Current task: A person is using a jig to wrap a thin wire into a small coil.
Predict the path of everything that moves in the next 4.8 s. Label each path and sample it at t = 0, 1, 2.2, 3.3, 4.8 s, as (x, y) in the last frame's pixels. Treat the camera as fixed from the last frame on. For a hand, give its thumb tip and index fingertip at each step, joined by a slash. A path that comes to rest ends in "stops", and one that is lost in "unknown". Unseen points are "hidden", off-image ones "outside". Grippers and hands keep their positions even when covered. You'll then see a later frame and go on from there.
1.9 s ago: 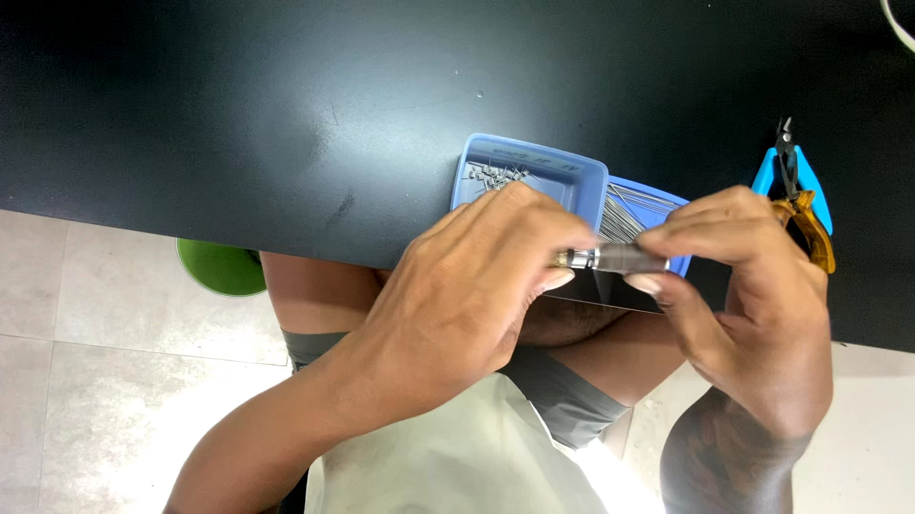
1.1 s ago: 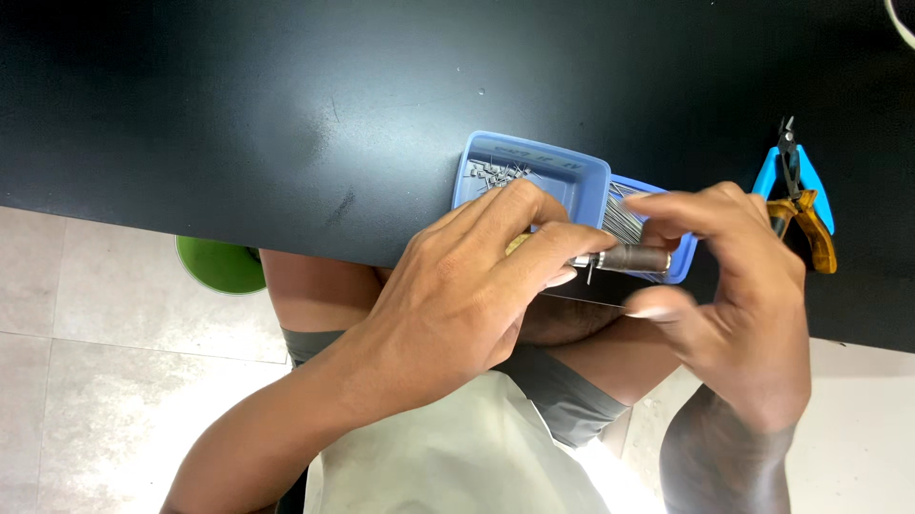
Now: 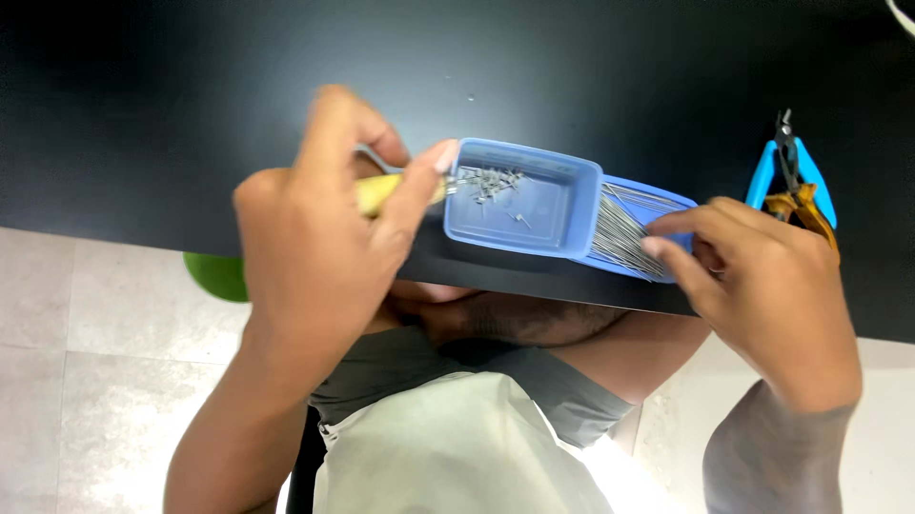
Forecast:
yellow-handled coil jig mandrel: (392, 193) (513, 335) (506, 355) (481, 280) (511, 260)
dark cylindrical coil winder: (711, 261) (741, 217) hidden (643, 278) (622, 268)
thin metal wire: hidden (637, 212) (585, 344) (538, 213) (591, 309)
left hand: (451, 147)/(390, 167) (535, 370)/(553, 340) (546, 372)/(553, 367) (513, 286)/(543, 276) (514, 270)/(586, 252)
right hand: (658, 241)/(657, 226) (660, 234)/(664, 237) (585, 348)/(585, 347) (624, 298)/(659, 252) (623, 283)/(644, 254)

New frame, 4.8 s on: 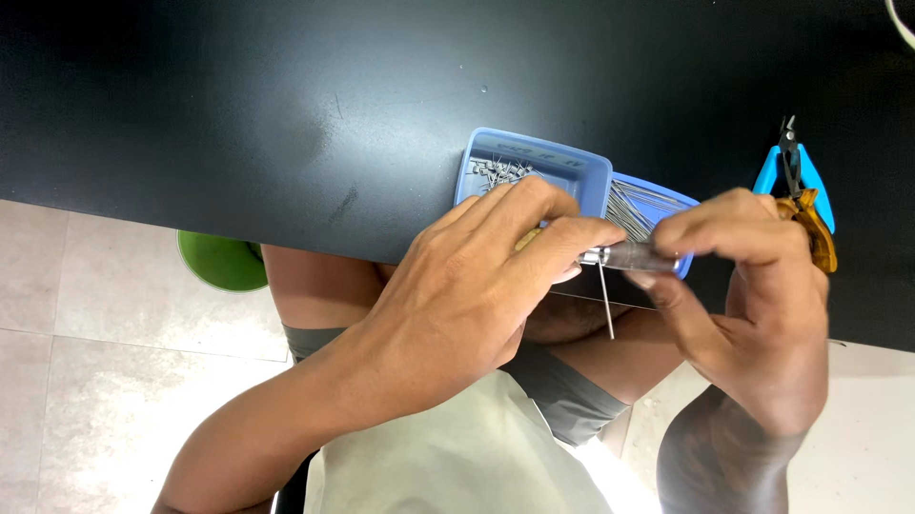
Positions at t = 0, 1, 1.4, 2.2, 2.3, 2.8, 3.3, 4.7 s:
yellow-handled coil jig mandrel: (532, 243) (554, 249) (529, 238) (457, 195) (409, 167) (480, 278) (521, 325) (527, 365)
dark cylindrical coil winder: (639, 257) (639, 253) (641, 255) (747, 218) (741, 221) (717, 232) hidden hidden
thin metal wire: (606, 297) (598, 252) (596, 265) (531, 216) (534, 215) (553, 207) stops
thin metal wire: hidden hidden hidden hidden hidden hidden (652, 331) (601, 358)
left hand: (533, 254)/(610, 236) (565, 253)/(600, 238) (542, 250)/(607, 235) (504, 161)/(455, 175) (473, 140)/(419, 150) (506, 256)/(479, 253) (564, 338)/(581, 336) (568, 396)/(593, 400)
right hand: (639, 272)/(661, 244) (654, 265)/(670, 247) (628, 280)/(647, 229) (702, 230)/(722, 202) (699, 219)/(686, 201) (660, 229)/(670, 233) (673, 312)/(668, 317) (613, 346)/(607, 348)

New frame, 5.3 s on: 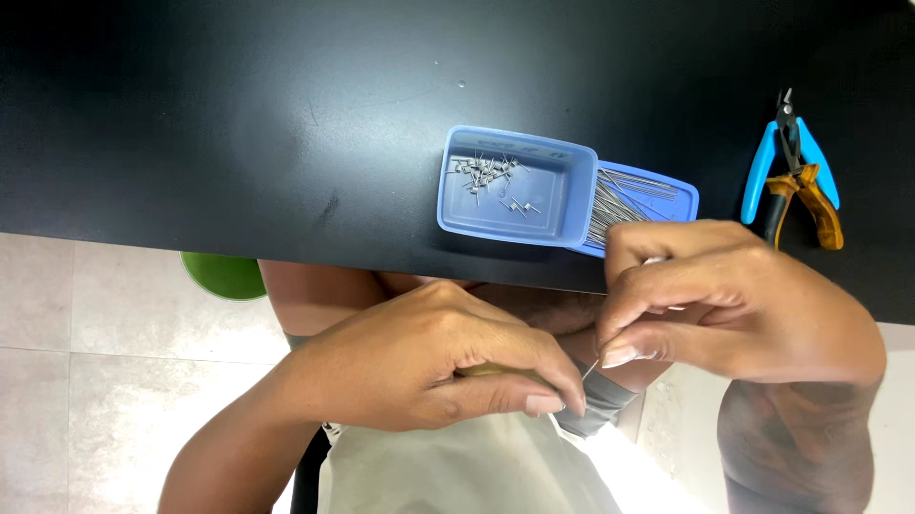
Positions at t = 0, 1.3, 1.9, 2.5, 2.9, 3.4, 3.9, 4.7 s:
yellow-handled coil jig mandrel: (503, 373) (525, 279) (539, 269) (533, 263) (541, 263) (506, 254) (498, 249) (441, 186)
dark cylindrical coil winder: hidden (618, 274) (620, 264) (621, 258) (621, 256) (623, 258) (615, 258) (708, 190)
thin metal wire: (592, 367) (574, 277) (583, 305) (577, 260) (582, 271) (579, 272) (576, 259) hidden
left hand: (555, 405)/(581, 406) (544, 290)/(556, 266) (535, 258)/(573, 253) (540, 260)/(558, 251) (525, 251)/(569, 242) (531, 247)/(581, 240) (559, 270)/(496, 223) (422, 164)/(431, 164)
right hand: (613, 346)/(602, 352) (626, 292)/(628, 270) (628, 286)/(649, 265) (633, 272)/(654, 248) (615, 283)/(659, 236) (597, 285)/(629, 218) (625, 275)/(612, 260) (711, 203)/(709, 164)

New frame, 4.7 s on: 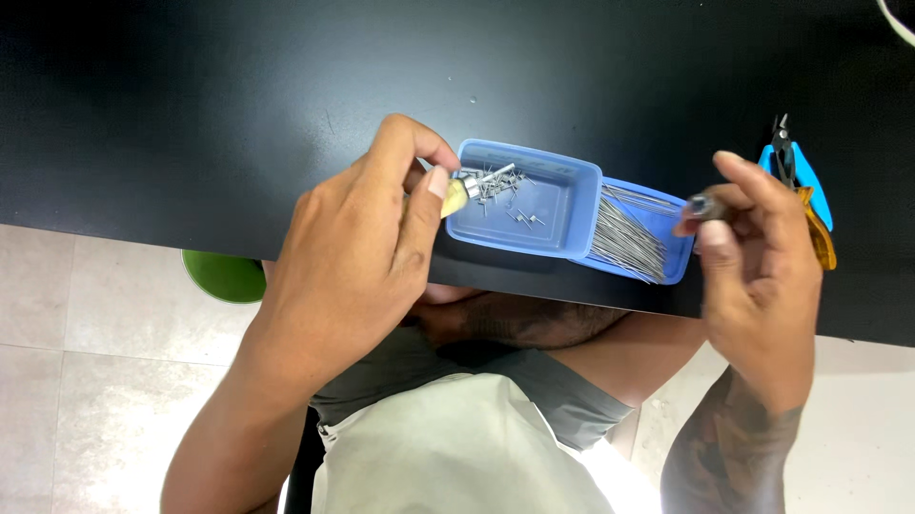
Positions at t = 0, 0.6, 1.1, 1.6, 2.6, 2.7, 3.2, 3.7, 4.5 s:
yellow-handled coil jig mandrel: (453, 196) (480, 218) (485, 262) (521, 319) (512, 360) (511, 356) (511, 335) (510, 349) (524, 353)
dark cylindrical coil winder: (705, 208) hidden hidden (753, 252) hidden hidden hidden hidden hidden
thin metal wire: hidden hidden hidden (653, 292) (608, 351) (611, 353) (617, 345) (609, 343) (607, 347)
left hand: (437, 175)/(444, 174) (474, 207)/(512, 190) (514, 273)/(528, 261) (543, 335)/(564, 316) (544, 389)/(556, 362) (535, 387)/(556, 361) (538, 368)/(549, 340) (544, 376)/(540, 347) (556, 385)/(566, 359)
right hand: (708, 221)/(706, 184) (629, 239)/(652, 218) (654, 238)/(668, 244) (675, 280)/(676, 286) (613, 345)/(620, 356) (616, 348)/(623, 356) (620, 340)/(629, 347) (610, 340)/(616, 345) (612, 347)/(616, 353)

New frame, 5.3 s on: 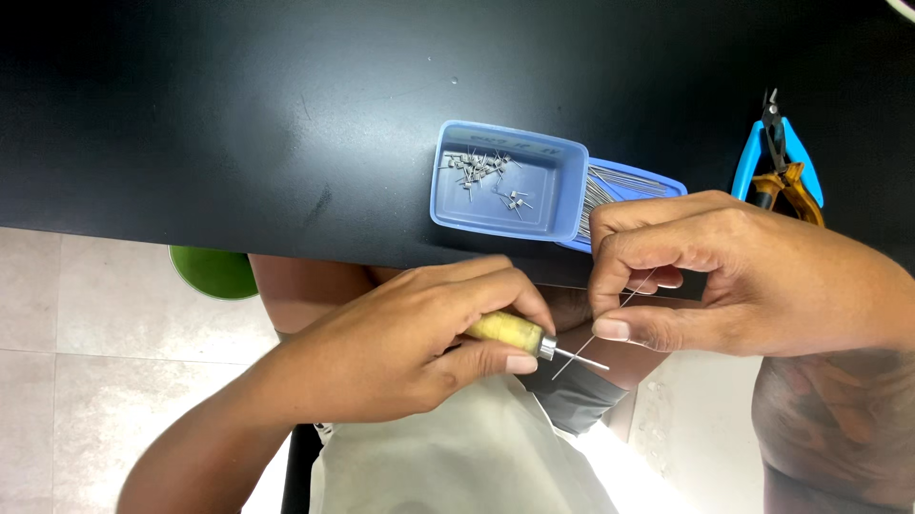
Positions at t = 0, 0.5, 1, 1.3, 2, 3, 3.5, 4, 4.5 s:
yellow-handled coil jig mandrel: (509, 331) (501, 336) (515, 351) (501, 345) (482, 257) (523, 242) (546, 254) (503, 241) (504, 238)
thin metal wire: (596, 334) (581, 329) (577, 326) (573, 312) (528, 185) (568, 245) (560, 267) (569, 272) (575, 261)
left hand: (528, 363)/(536, 340) (541, 352)/(541, 344) (529, 365)/(555, 363) (528, 361)/(566, 362) (503, 267)/(538, 247) (526, 248)/(547, 222) (518, 250)/(572, 231) (516, 246)/(579, 236) (507, 241)/(582, 228)
right hand: (598, 332)/(605, 339) (580, 330)/(587, 334) (573, 329)/(584, 337) (582, 322)/(559, 294) (606, 268)/(654, 232) (623, 255)/(624, 235) (636, 253)/(629, 254) (649, 243)/(638, 262) (653, 246)/(642, 273)

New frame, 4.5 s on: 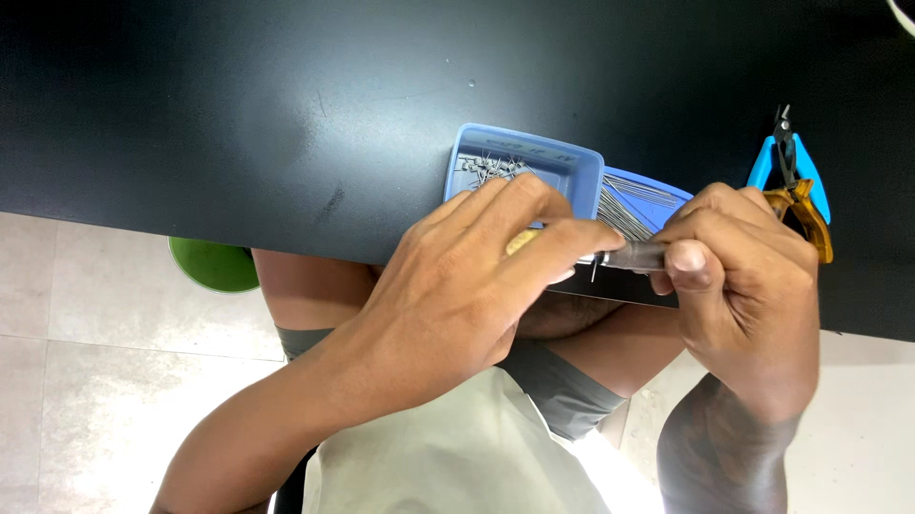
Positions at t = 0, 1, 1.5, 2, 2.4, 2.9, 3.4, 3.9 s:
yellow-handled coil jig mandrel: (525, 241) (455, 185) (475, 256) (525, 318) (514, 327) (517, 340) (535, 353) (494, 258)
dark cylindrical coil winder: (638, 257) (736, 201) (748, 204) (759, 206) hidden hidden hidden (694, 259)
thin metal wire: (595, 267) (532, 207) hidden hidden hidden hidden hidden hidden
thin metal wire: hidden hidden hidden (650, 200) (646, 321) (604, 327) (622, 312) (554, 181)
left hand: (527, 244)/(606, 234) (513, 163)/(454, 160) (514, 234)/(472, 227) (549, 345)/(573, 325) (557, 339)/(572, 338) (558, 360)/(566, 349) (566, 372)/(599, 368) (531, 269)/(557, 253)
right hand: (676, 255)/(657, 281) (700, 223)/(728, 182) (645, 228)/(656, 220) (674, 221)/(676, 228) (668, 307)/(660, 311) (607, 321)/(625, 335) (615, 319)/(625, 333) (667, 273)/(710, 217)

